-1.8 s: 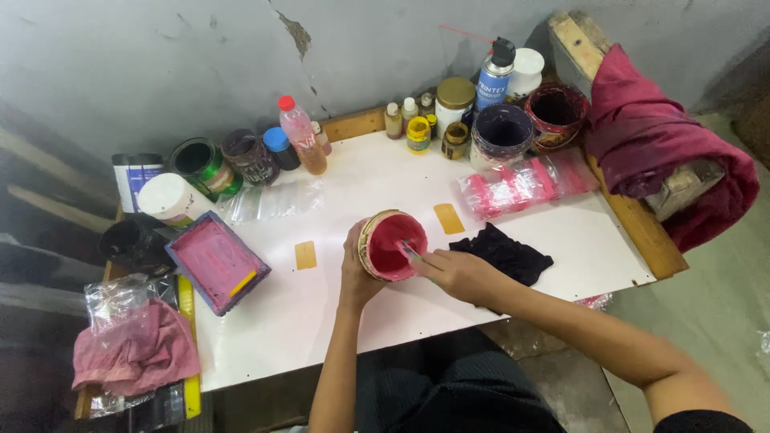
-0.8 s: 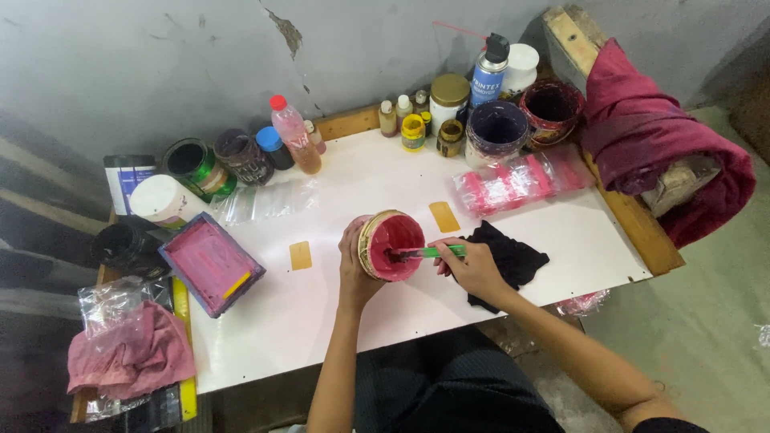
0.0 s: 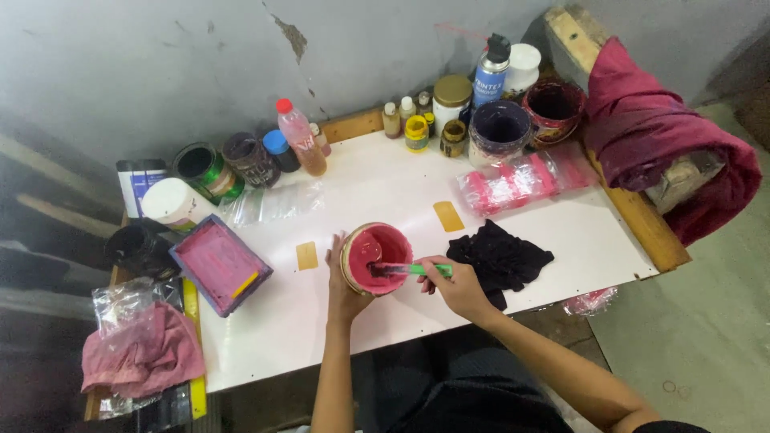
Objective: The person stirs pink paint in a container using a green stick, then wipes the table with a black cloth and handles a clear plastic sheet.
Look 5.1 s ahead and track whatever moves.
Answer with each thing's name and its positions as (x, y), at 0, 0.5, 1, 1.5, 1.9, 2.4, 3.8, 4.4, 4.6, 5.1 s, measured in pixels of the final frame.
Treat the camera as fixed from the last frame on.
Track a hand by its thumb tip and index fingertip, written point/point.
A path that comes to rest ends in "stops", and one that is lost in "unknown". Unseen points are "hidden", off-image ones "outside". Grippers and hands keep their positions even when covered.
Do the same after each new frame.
pink paint container: (375, 259) (389, 256) (393, 252) (388, 254) (386, 237) (386, 250) (397, 240) stops
green-handled stirring stick: (413, 269) (421, 268) (428, 258) (422, 262) (413, 257) (419, 268) (437, 237) (448, 233) (439, 226) (425, 240)
left hand: (393, 278)/(345, 238) (389, 264)/(366, 236) (392, 261)/(369, 232) (388, 260)/(363, 232) (406, 268)/(359, 249) (405, 266)/(352, 232) (407, 265)/(372, 216) (396, 264)/(384, 211) stops
right hand: (425, 265)/(416, 266) (424, 277)/(419, 271) (425, 264)/(421, 257) (432, 259)/(425, 261) (429, 256)/(419, 255) (433, 263)/(422, 265) (455, 253)/(449, 246) (457, 233)/(450, 227) (448, 235)/(438, 227) (434, 249)/(430, 241)

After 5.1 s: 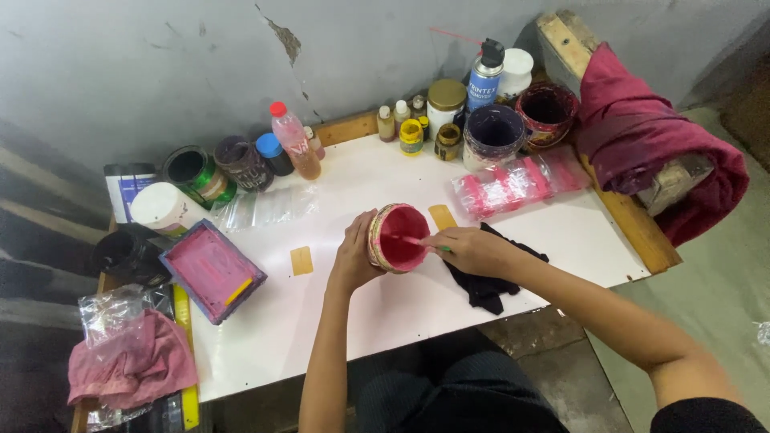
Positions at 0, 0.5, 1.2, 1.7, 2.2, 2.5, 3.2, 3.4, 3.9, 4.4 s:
green-handled stirring stick: (423, 243) (433, 245) (418, 257) (423, 251) (429, 250) (420, 248) (422, 258) (421, 252) (440, 236) (415, 238)
left hand: (390, 267)/(375, 210) (396, 267)/(376, 217) (401, 267)/(361, 246) (405, 269)/(366, 228) (407, 262)/(380, 225) (408, 260)/(380, 223) (407, 251)/(360, 224) (416, 248)/(363, 222) (403, 251)/(369, 232) (415, 273)/(373, 229)
right hand: (433, 252)/(428, 244) (437, 249)/(432, 245) (438, 253)/(424, 255) (425, 260)/(420, 253) (434, 259)/(428, 250) (428, 264)/(423, 256) (440, 253)/(429, 256) (440, 251)/(426, 250) (443, 226)/(442, 231) (404, 245)/(400, 241)

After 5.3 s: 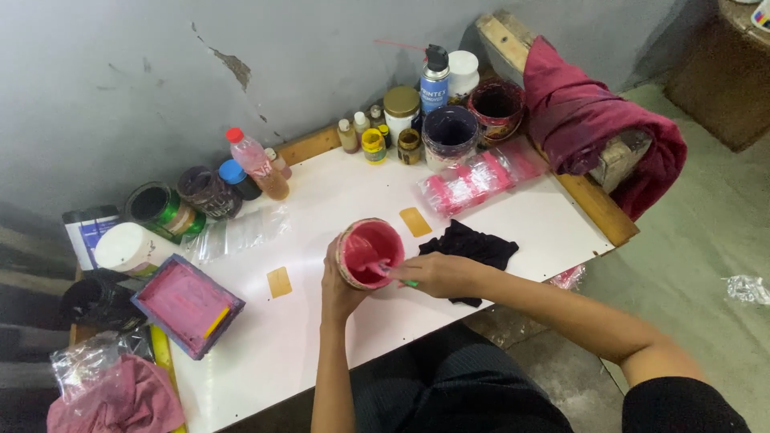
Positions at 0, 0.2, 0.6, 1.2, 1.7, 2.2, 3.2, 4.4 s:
green-handled stirring stick: (391, 273) (392, 268) (393, 256) (399, 265) (396, 257) (395, 264) (418, 240) (408, 257)
left hand: (394, 284)/(343, 234) (389, 283)/(343, 235) (391, 285)/(358, 235) (386, 276)/(358, 234) (380, 274)/(341, 239) (382, 276)/(348, 239) (383, 279)/(360, 231) (371, 258)/(345, 241)
right hand: (399, 285)/(390, 277) (401, 279)/(389, 271) (409, 269)/(398, 263) (414, 273)/(408, 275) (407, 247)/(397, 253) (398, 276)/(387, 265) (425, 249)/(415, 241) (418, 255)/(409, 252)

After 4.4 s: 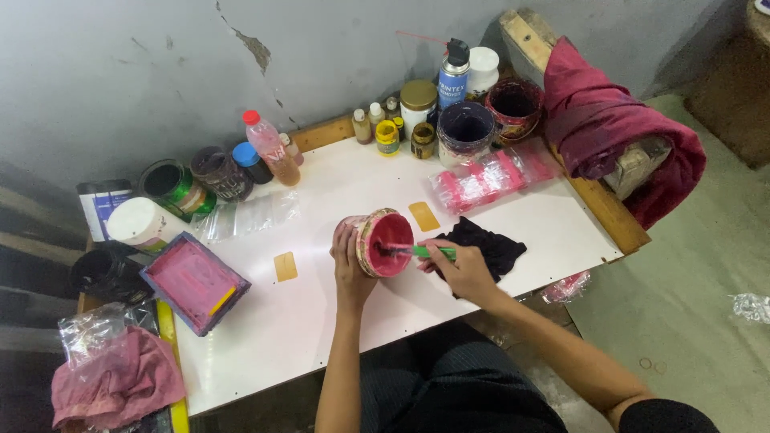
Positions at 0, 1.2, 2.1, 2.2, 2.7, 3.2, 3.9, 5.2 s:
pink paint container: (380, 243) (374, 241) (388, 244) (388, 243) (366, 238) (366, 244) (380, 258) (376, 259)
green-handled stirring stick: (417, 250) (400, 254) (409, 254) (411, 257) (399, 253) (417, 242) (390, 245) (399, 274)
left hand: (379, 248)/(355, 230) (389, 251)/(347, 231) (388, 253)/(366, 226) (389, 255)/(366, 226) (388, 249)/(339, 234) (389, 260)/(337, 239) (402, 287)/(352, 244) (392, 281)/(353, 241)
right hand: (428, 248)/(418, 245) (409, 262)/(405, 256) (419, 272)/(413, 262) (414, 267)/(405, 260) (414, 248)/(404, 250) (431, 232)/(421, 237) (386, 245)/(385, 246) (412, 285)/(403, 278)

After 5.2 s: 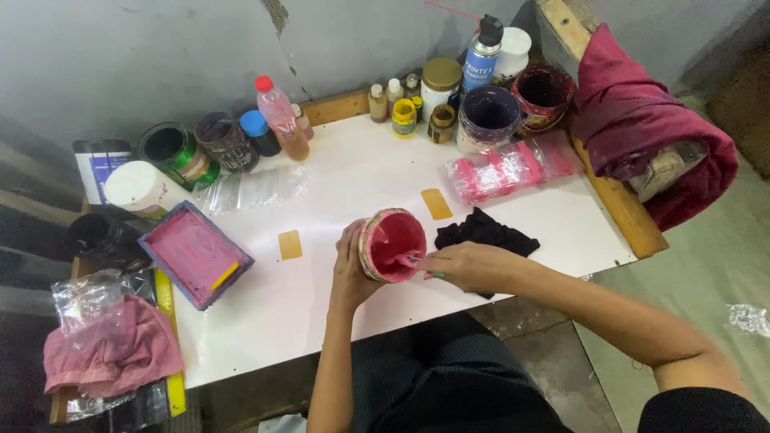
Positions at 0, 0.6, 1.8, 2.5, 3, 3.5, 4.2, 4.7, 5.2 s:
pink paint container: (391, 245) (384, 251) (385, 234) (373, 228) (349, 180) (341, 113) stops
green-handled stirring stick: (417, 263) (409, 253) (416, 248) (404, 233) (381, 169) (342, 113) stops
black cloth: (488, 238) (488, 238) (488, 238) (488, 238) (489, 246) (440, 208) (380, 201) (383, 202) (481, 239)
left hand: (403, 268)/(367, 225) (395, 278)/(361, 222) (390, 247)/(358, 215) (392, 253)/(344, 215) (393, 192)/(339, 167) (343, 177)/(329, 166) (319, 207)/(313, 199) (317, 206)/(310, 202) (269, 191)/(248, 189)
right hand: (428, 276)/(419, 267) (421, 264)/(404, 255) (428, 245)/(415, 243) (413, 241)/(406, 228) (453, 244)/(451, 226) (402, 206)/(406, 185) (338, 204)/(350, 183) (351, 204)/(356, 183) (478, 228)/(472, 220)

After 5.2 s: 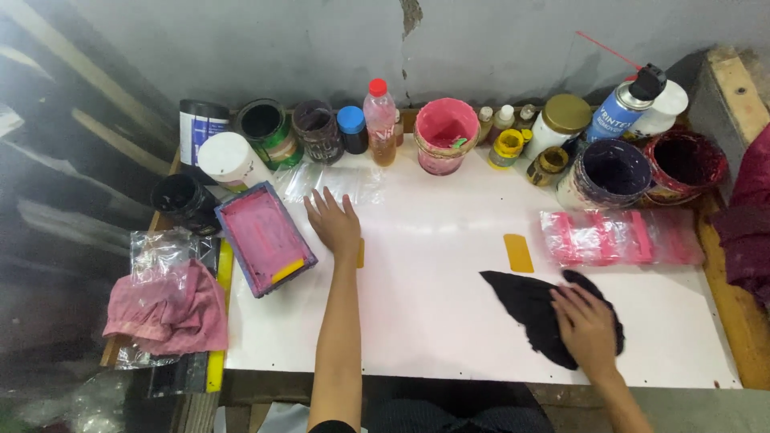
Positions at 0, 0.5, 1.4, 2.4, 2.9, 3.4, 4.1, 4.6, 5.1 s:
clear plastic sheet: (333, 184) (328, 186) (329, 191) (422, 222) (439, 228) (453, 235) (446, 235) (446, 236) (438, 250)
left hand: (343, 197)/(324, 188) (352, 205)/(351, 204) (349, 202)/(349, 188) (339, 201)/(336, 203) (358, 203)/(348, 198) (389, 221)/(386, 223) (381, 244)/(388, 232) (381, 243)/(382, 237) (372, 236)/(373, 236)
right hand: (556, 303)/(552, 291) (410, 225)/(411, 220) (366, 198)/(372, 201) (478, 241)/(479, 235) (507, 244)/(505, 238) (505, 248)/(515, 233) (515, 249)/(504, 236) (508, 249)/(507, 238) (499, 247)/(499, 240)

